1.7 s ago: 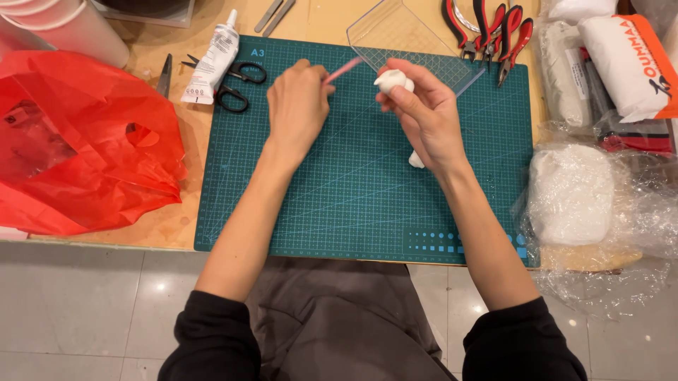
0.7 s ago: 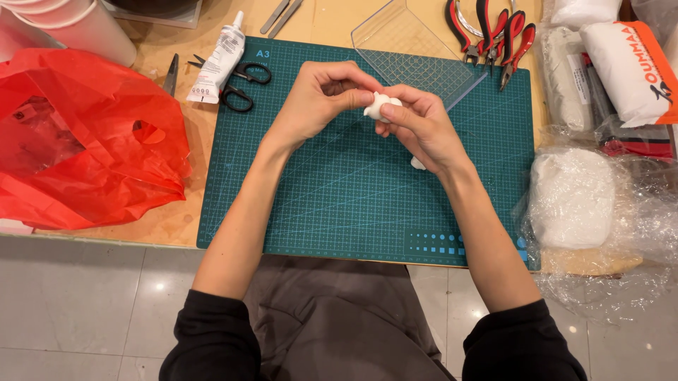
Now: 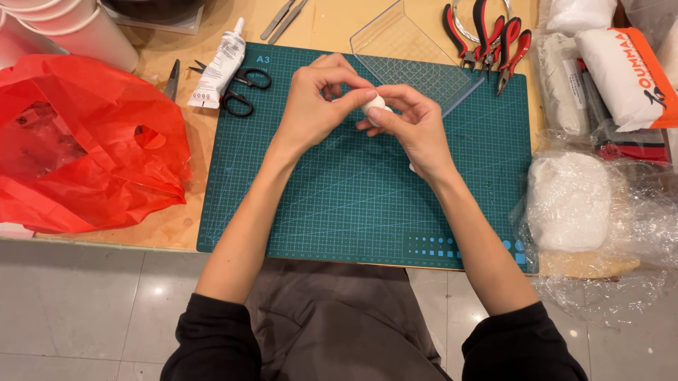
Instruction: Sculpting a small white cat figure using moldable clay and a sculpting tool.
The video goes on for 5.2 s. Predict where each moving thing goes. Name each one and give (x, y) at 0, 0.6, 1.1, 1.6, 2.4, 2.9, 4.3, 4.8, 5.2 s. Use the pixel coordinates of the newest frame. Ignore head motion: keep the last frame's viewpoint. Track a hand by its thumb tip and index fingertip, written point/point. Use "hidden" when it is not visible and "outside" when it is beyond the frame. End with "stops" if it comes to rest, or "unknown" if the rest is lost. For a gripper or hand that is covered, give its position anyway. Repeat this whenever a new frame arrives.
white clay cat figure: (375, 105) (382, 99) (383, 99) (385, 98) (385, 97) (382, 101) (375, 102) (404, 85) (400, 80)
left hand: (372, 93)/(371, 88) (377, 90)/(377, 82) (372, 84)/(374, 80) (377, 86)/(374, 77) (368, 84)/(375, 71) (367, 87)/(379, 77) (368, 88)/(367, 84) (401, 116)/(389, 76) (394, 104)/(387, 73)
right hand: (374, 111)/(370, 91) (392, 97)/(381, 83) (391, 99)/(383, 83) (392, 98)/(386, 81) (396, 94)/(384, 80) (391, 97)/(378, 85) (374, 109)/(370, 88) (421, 82)/(398, 68) (407, 90)/(393, 64)

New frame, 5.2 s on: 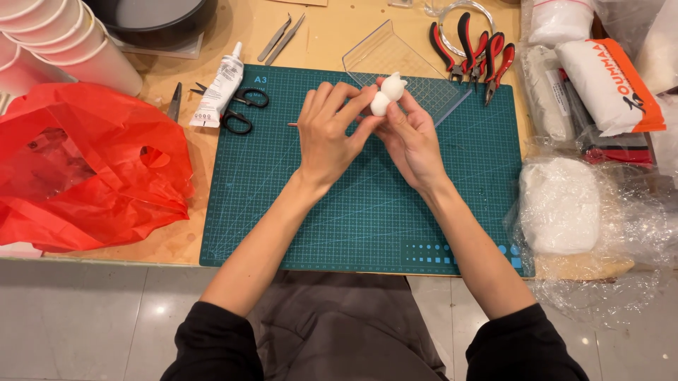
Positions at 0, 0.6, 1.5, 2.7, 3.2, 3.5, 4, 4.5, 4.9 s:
white clay cat figure: (387, 95) (397, 91) (395, 97) (399, 94) (405, 92) (399, 96) (390, 93) (395, 92) (399, 95)
left hand: (382, 117)/(373, 89) (372, 107)/(372, 88) (372, 101)/(381, 90) (384, 112)/(385, 92) (378, 107)/(380, 93) (381, 112)/(380, 96) (377, 111)/(379, 95) (383, 113)/(383, 89) (387, 115)/(386, 87)
right hand: (394, 104)/(380, 80) (395, 102)/(396, 74) (388, 109)/(383, 88) (409, 100)/(380, 96) (408, 99)/(389, 83) (393, 107)/(383, 85) (387, 110)/(384, 85) (396, 107)/(385, 88) (408, 109)/(389, 90)

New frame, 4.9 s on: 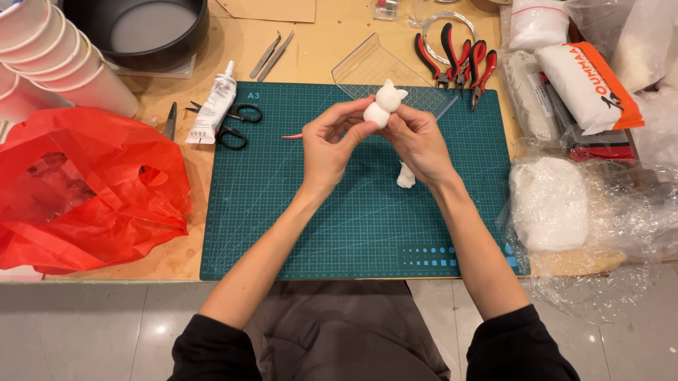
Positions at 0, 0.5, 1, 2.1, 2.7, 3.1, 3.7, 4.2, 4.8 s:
white clay cat figure: (383, 105) (374, 105) (387, 110) (376, 107) (375, 104) (376, 105) (373, 110) (367, 120) (365, 121)
left hand: (372, 124)/(371, 98) (371, 124)/(362, 101) (368, 116)/(367, 95) (359, 112)/(366, 100) (355, 111)/(367, 100) (362, 116)/(368, 102) (368, 122)/(366, 101) (363, 129)/(357, 120) (362, 131)/(356, 120)
right hand: (393, 118)/(374, 101) (376, 121)/(370, 102) (378, 125)/(377, 98) (371, 127)/(373, 98) (374, 120)/(369, 105) (383, 117)/(371, 114) (374, 126)/(374, 108) (366, 137)/(370, 120) (370, 138)/(374, 114)

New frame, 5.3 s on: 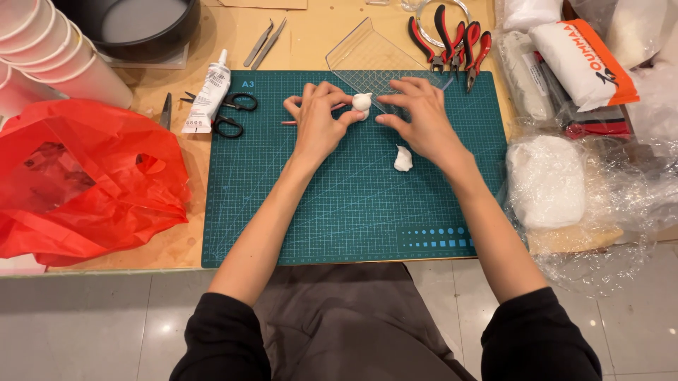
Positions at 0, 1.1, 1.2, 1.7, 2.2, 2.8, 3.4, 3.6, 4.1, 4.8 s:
small lump of white clay: (403, 159) (403, 159) (404, 154) (408, 140) (397, 158) (395, 163) (398, 167) (397, 166) (395, 164) (400, 157)
left hand: (363, 117)/(352, 104) (361, 119)/(355, 104) (361, 118)/(357, 103) (353, 106)/(349, 93) (388, 165)/(393, 149) (382, 162)/(387, 150) (384, 173)/(383, 168) (380, 167)/(377, 162) (377, 164)/(372, 164) (317, 105)/(326, 112)
right hand: (379, 123)/(380, 101) (395, 143)/(409, 129) (388, 166)/(408, 148) (413, 142)/(400, 132) (403, 143)/(387, 160) (396, 154)/(384, 162) (390, 158)/(380, 171) (388, 158)/(379, 172) (384, 160)/(377, 173) (399, 142)/(387, 151)

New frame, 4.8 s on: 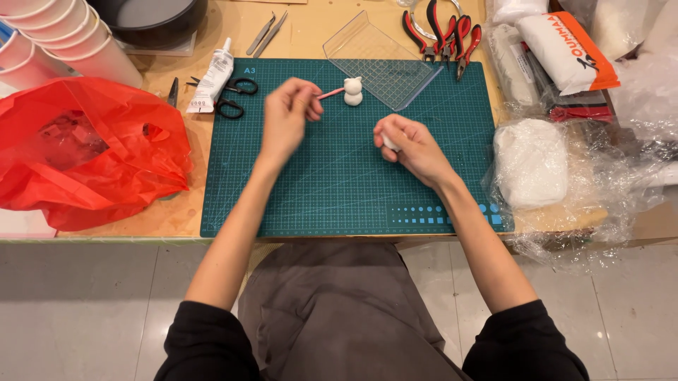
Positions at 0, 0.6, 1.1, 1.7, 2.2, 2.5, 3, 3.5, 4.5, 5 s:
white clay cat figure: (353, 91) (353, 91) (358, 87) (360, 86) (359, 87) (360, 87) (360, 88) (360, 79) stops
small lump of white clay: (390, 141) (386, 116) (383, 96) (387, 95) (391, 98) (391, 98) (390, 99) (414, 90) (372, 106) (366, 104)
left hand: (312, 88)/(320, 95) (316, 75)/(322, 73) (336, 80)/(331, 81) (343, 84)/(339, 88) (349, 88)/(344, 91) (350, 89)/(346, 90) (350, 88)/(346, 89) (332, 73)/(336, 74) (366, 105)/(368, 94) (356, 92)/(352, 93)
right hand: (387, 124)/(376, 133) (359, 118)/(374, 85) (354, 110)/(368, 99) (356, 107)/(368, 95) (362, 108)/(368, 94) (361, 109)/(368, 96) (360, 108)/(367, 96) (382, 79)/(382, 81) (370, 90)/(383, 46) (364, 93)/(363, 52)

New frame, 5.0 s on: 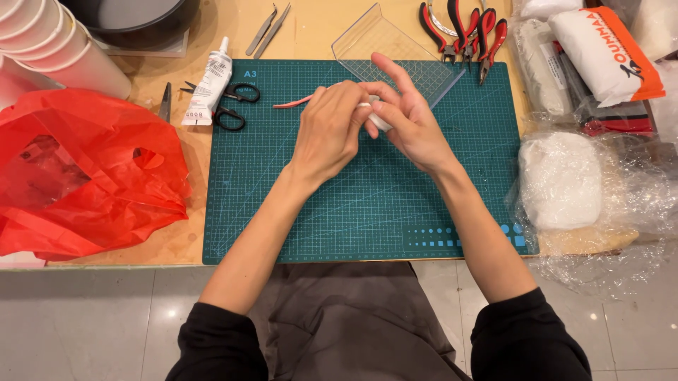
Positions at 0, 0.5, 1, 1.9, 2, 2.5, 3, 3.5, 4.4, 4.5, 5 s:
small lump of white clay: (377, 117) (371, 129) (381, 118) (371, 137) (373, 143) (378, 141) (382, 140) (409, 106) (393, 119) (390, 119) (424, 101)
tiny bit of white clay: hidden hidden hidden (327, 78) (328, 80) (346, 92) (365, 105) (398, 73) (379, 96) (376, 95) (340, 80)
left hand: (367, 106)/(362, 107) (354, 88)/(345, 100) (361, 101)/(366, 88) (329, 80)/(339, 68) (330, 80)/(337, 77) (356, 105)/(368, 94) (361, 116)/(376, 95) (337, 82)/(342, 75) (378, 111)/(380, 83) (376, 110)/(380, 84) (346, 86)/(344, 83)
right hand: (375, 105)/(374, 55) (367, 106)/(346, 114) (376, 96)/(356, 80) (357, 115)/(341, 90) (355, 114)/(336, 103) (366, 102)/(355, 118) (373, 96)/(356, 114) (406, 71)/(392, 64) (385, 86)/(369, 100) (385, 86)/(369, 103) (436, 55)/(401, 68)

